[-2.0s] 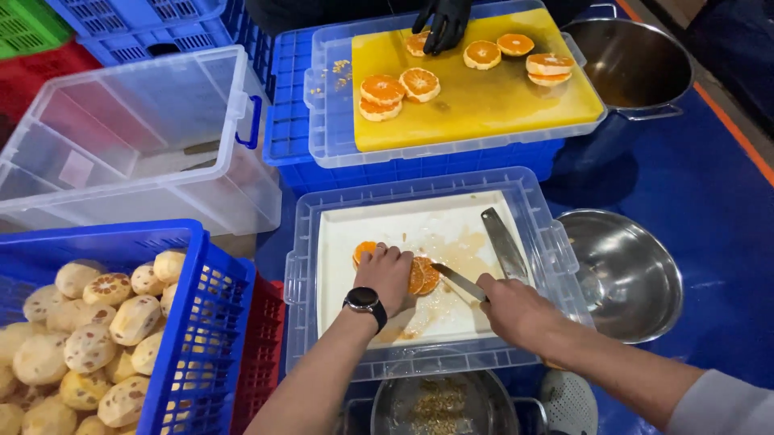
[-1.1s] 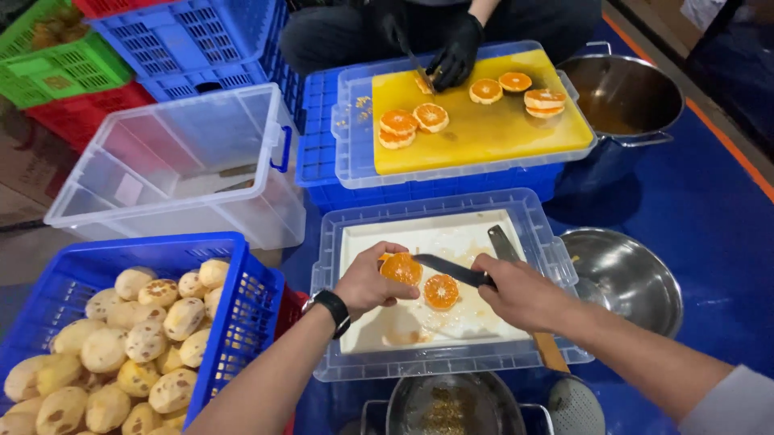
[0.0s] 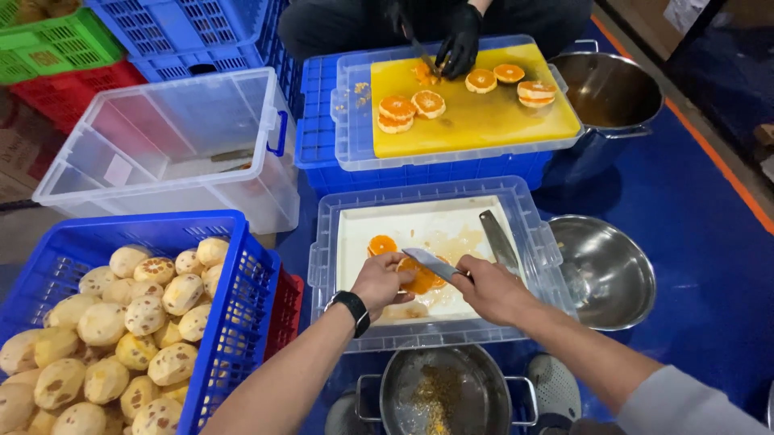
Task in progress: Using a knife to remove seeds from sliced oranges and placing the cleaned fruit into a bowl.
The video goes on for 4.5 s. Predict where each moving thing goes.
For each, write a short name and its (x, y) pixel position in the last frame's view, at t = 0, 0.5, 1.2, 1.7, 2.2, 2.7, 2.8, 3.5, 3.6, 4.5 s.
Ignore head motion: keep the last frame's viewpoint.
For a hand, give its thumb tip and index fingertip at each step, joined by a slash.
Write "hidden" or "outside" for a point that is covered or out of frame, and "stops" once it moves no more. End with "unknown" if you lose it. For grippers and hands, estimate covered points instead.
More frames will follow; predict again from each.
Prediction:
black-handled knife: (450, 273) (463, 311) (490, 361) (490, 362) (489, 364) (484, 374) (484, 381) (489, 371) stops
peeled orange slice: (416, 277) (410, 303) (436, 369) (440, 370) (440, 371) (441, 372) (442, 372) (432, 369) (432, 371) (436, 375)
left hand: (413, 273)/(407, 259) (409, 302)/(403, 290) (436, 365)/(433, 347) (435, 365)/(434, 353) (433, 363)/(436, 355) (433, 364)/(435, 355) (432, 364)/(436, 356) (434, 375)/(426, 352) (437, 378)/(428, 353) (439, 380)/(432, 357)
right hand: (454, 278)/(458, 282) (473, 315)/(480, 323) (507, 363)/(505, 362) (507, 367)/(510, 371) (504, 371)/(503, 374) (498, 379)/(498, 380) (499, 383)/(500, 385) (503, 374)/(511, 380) (503, 376)/(512, 381) (496, 381)/(510, 384)

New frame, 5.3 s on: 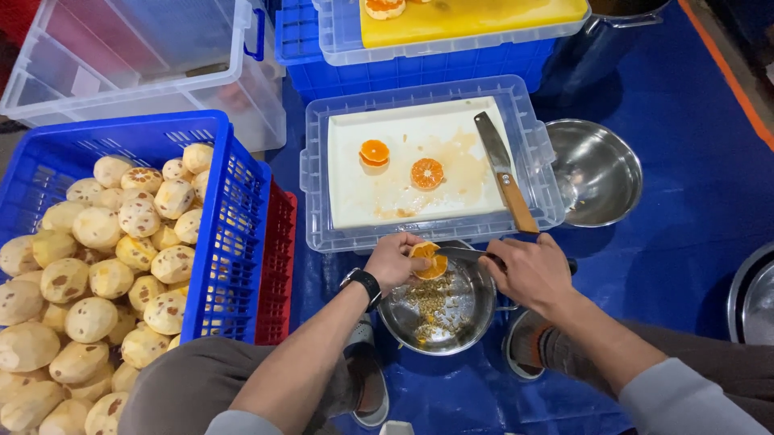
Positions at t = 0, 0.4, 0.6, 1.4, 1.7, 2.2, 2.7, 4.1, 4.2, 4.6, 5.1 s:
black-handled knife: (476, 256) (478, 255) (474, 260) (476, 259) (475, 253) (468, 276) (477, 254) (480, 263) (482, 262) stops
peeled orange slice: (429, 260) (430, 258) (427, 257) (430, 259) (430, 256) (429, 252) (430, 256) (437, 246) (444, 246) (440, 258) (433, 265)
left hand: (432, 263)/(426, 246) (430, 261)/(425, 245) (424, 259)/(422, 242) (431, 260)/(428, 246) (428, 256)/(425, 242) (424, 251)/(423, 238) (428, 250)/(425, 241) (438, 252)/(438, 241) (445, 262)/(448, 246) (439, 265)/(429, 244) (435, 269)/(432, 249)

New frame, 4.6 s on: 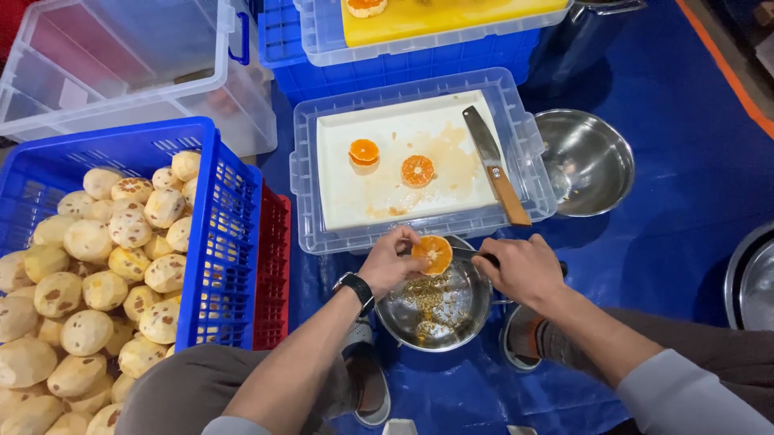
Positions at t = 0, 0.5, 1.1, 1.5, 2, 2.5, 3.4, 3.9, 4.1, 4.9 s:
right hand: (476, 256)/(485, 261) (480, 255)/(488, 259) (481, 254)/(492, 256) (479, 258)/(489, 260) (487, 256)/(494, 260) (481, 259)/(488, 263) (486, 260)/(494, 265) (476, 268)/(487, 275) (481, 261)/(488, 265) (482, 268)/(492, 275)

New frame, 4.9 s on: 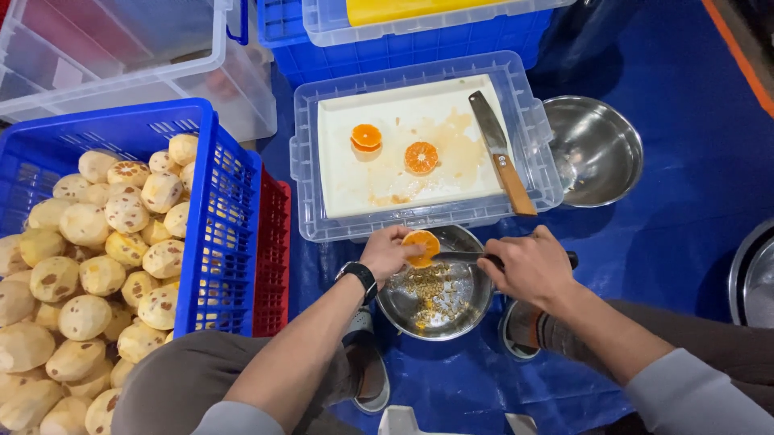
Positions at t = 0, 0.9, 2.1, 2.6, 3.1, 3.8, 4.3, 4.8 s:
black-handled knife: (474, 256) (472, 257) (475, 246) (475, 250) (473, 250) (474, 254) (476, 267) (469, 273)
left hand: (425, 247)/(418, 238) (428, 252)/(415, 235) (427, 245)/(415, 231) (426, 248)/(414, 231) (424, 238)/(410, 223) (434, 245)/(415, 228) (444, 241)/(427, 230) (428, 245)/(417, 226)
right hand: (485, 258)/(495, 265) (478, 259)/(491, 275) (482, 249)/(496, 252) (479, 256)/(496, 256) (483, 254)/(490, 262) (479, 259)/(489, 277) (473, 271)/(491, 287) (478, 276)/(487, 284)

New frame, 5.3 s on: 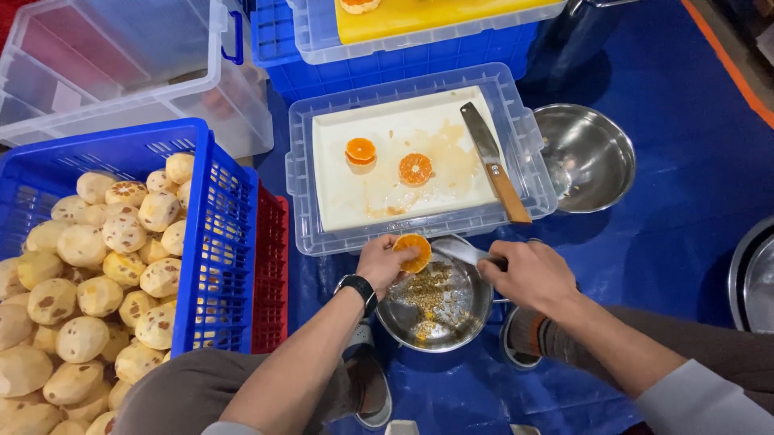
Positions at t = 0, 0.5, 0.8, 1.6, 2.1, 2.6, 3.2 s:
black-handled knife: (472, 255) (469, 274) stops
peeled orange slice: (411, 253) (415, 251) (413, 250) (427, 243) (428, 252) (420, 264) (416, 257)
left hand: (421, 250)/(410, 246) (421, 245)/(412, 244) (405, 230)/(408, 241) (429, 247)/(421, 241) (431, 252)/(423, 247) (417, 260)/(420, 252) (419, 261)/(419, 239)
right hand: (486, 260)/(497, 275) (485, 274)/(487, 274) (488, 275)/(492, 275) (467, 280)/(481, 295) (472, 278)/(488, 294) (486, 276)/(488, 276) (478, 271)/(483, 272)

